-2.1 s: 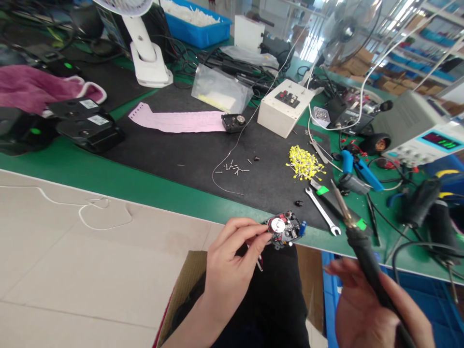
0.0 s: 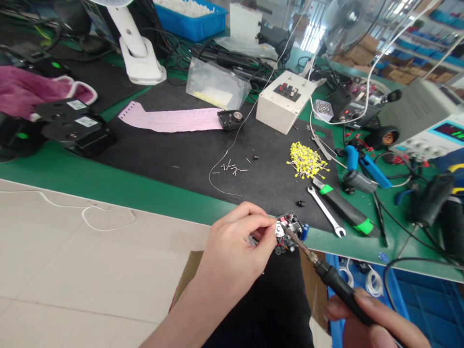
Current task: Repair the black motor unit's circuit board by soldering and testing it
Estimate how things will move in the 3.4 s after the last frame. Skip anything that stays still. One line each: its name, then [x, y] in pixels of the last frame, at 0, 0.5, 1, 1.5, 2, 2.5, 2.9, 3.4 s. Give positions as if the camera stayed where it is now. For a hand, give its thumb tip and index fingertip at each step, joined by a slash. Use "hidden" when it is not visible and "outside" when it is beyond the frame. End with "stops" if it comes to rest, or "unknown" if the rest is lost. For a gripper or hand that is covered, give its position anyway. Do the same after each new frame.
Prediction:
black-handled soldering iron: hidden hidden [379, 262] [330, 237] [328, 239] [326, 242] [328, 242] [329, 245]
left hand: [273, 227]/[283, 232] [272, 227]/[282, 233] [273, 226]/[282, 235] [272, 226]/[282, 228] [266, 241]/[272, 222] [270, 243]/[275, 233] [260, 240]/[256, 222] [265, 235]/[272, 237]

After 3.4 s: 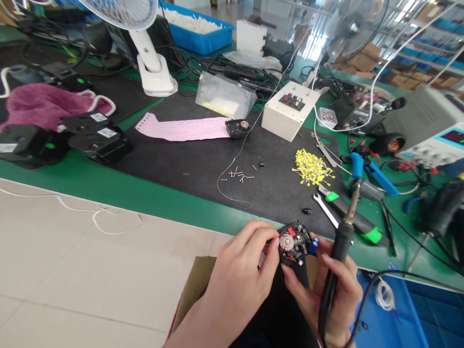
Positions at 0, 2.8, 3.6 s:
black motor unit with circuit board and white cable: [295, 244] [279, 260] outside
black-handled soldering iron: [338, 254] [432, 100] [432, 100]
left hand: [273, 243]/[280, 245] [288, 286]/[271, 237] outside/[300, 344]
right hand: [289, 267]/[321, 257] [348, 326]/[347, 297] outside

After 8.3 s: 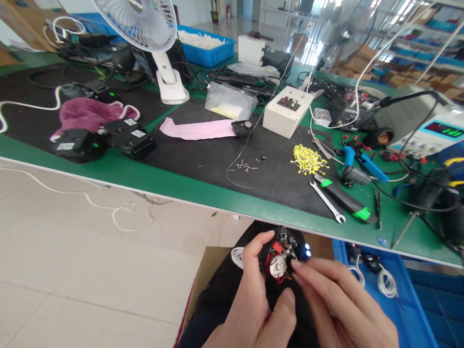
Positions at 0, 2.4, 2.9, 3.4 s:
black motor unit with circuit board and white cable: [283, 256] [261, 255] [250, 245] [244, 228]
left hand: [293, 289]/[271, 237] [265, 266]/[253, 239] [252, 248]/[244, 227] [247, 233]/[238, 214]

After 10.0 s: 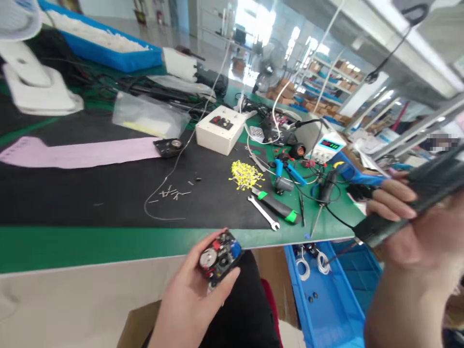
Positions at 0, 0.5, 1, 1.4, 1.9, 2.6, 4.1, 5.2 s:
black motor unit with circuit board and white cable: [220, 256] [215, 267] [210, 279] [205, 291] [216, 290] [49, 345] [160, 142] [200, 150]
dark plastic motor cover: [283, 185] [283, 185] [283, 185] [291, 190] [266, 226] [240, 232] hidden hidden

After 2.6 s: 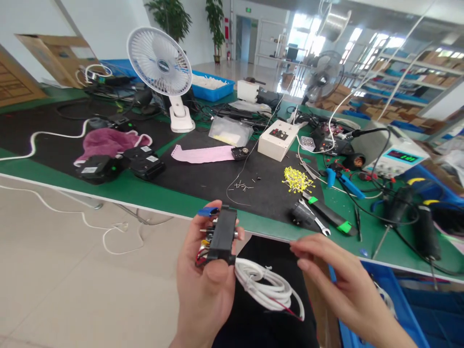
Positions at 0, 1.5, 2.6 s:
black motor unit with circuit board and white cable: [220, 236] [238, 148] [263, 154]
left hand: [220, 261]/[215, 212] [271, 161]/[272, 148] [269, 131]/[278, 129]
right hand: [304, 266]/[295, 250] [289, 108]/[287, 110] [284, 124]/[284, 124]

